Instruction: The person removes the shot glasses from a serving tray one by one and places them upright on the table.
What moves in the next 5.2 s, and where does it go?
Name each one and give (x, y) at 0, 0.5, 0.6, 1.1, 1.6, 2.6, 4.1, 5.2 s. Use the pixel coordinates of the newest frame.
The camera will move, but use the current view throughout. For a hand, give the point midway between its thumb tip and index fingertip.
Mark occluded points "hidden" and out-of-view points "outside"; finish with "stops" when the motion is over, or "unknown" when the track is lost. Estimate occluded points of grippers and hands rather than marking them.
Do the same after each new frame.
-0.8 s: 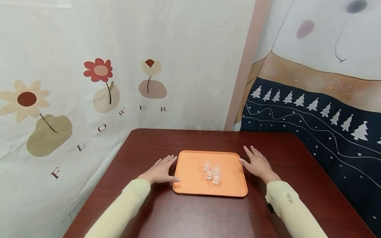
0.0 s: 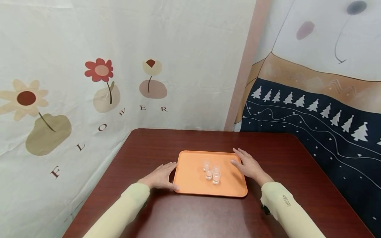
clear shot glass: (217, 171) (217, 171) (217, 171) (217, 171) (217, 171) (218, 167) (250, 153) (253, 157)
right hand: (227, 155) (223, 159) (222, 160) (216, 164) (213, 167) (212, 166) (246, 151) (252, 155)

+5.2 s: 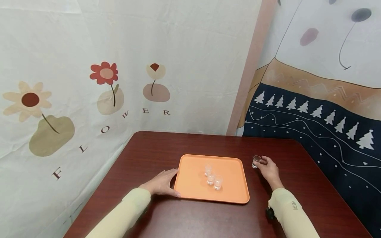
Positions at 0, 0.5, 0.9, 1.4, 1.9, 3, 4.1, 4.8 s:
clear shot glass: (218, 184) (218, 184) (218, 184) (218, 184) (218, 184) (218, 184) (221, 181) (234, 173)
right hand: (254, 160) (257, 157) (259, 154) (250, 153) (237, 163) (214, 181) (215, 179) (228, 171)

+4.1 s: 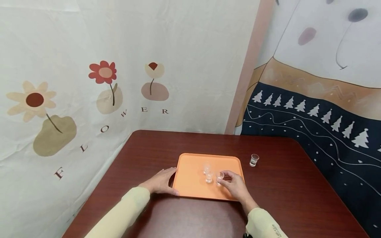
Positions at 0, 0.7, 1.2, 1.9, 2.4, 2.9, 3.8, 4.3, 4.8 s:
clear shot glass: (220, 179) (232, 171) (241, 167) (253, 166) (258, 167) stops
right hand: (213, 178) (226, 169) (236, 166) (249, 164) (255, 165) (255, 166) (255, 167) (258, 163) (260, 160)

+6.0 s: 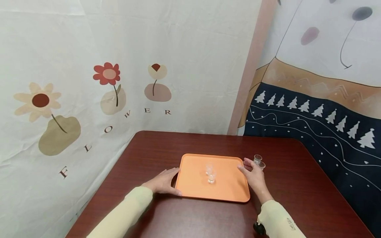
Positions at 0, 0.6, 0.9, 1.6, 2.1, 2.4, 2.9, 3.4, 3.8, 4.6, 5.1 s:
clear shot glass: (211, 178) (211, 178) (211, 178) (211, 177) (212, 176) (213, 176) (219, 172) (231, 168) (241, 168) (260, 174) (262, 175)
right hand: (237, 163) (220, 172) (214, 175) (207, 175) (206, 176) (208, 176) (213, 170) (227, 166) (237, 166) (257, 172) (260, 174)

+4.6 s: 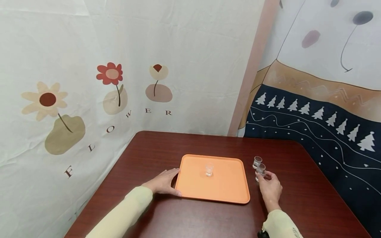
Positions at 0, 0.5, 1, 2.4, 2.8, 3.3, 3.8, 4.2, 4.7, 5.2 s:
clear shot glass: (209, 171) (209, 171) (209, 171) (209, 171) (209, 171) (209, 171) (209, 171) (210, 170) (211, 170) (216, 167)
right hand: (257, 174) (260, 175) (261, 171) (234, 159) (222, 162) (211, 165) (206, 167) (204, 167) (205, 168) (211, 165)

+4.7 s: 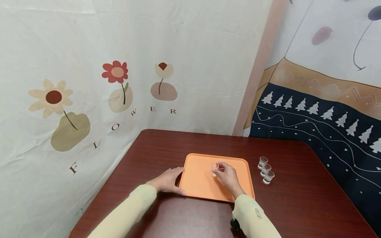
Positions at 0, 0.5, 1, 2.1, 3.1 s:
clear shot glass: (215, 170) (221, 167) (230, 169) (256, 175) (270, 186)
right hand: (209, 168) (216, 165) (225, 167) (252, 174) (267, 184)

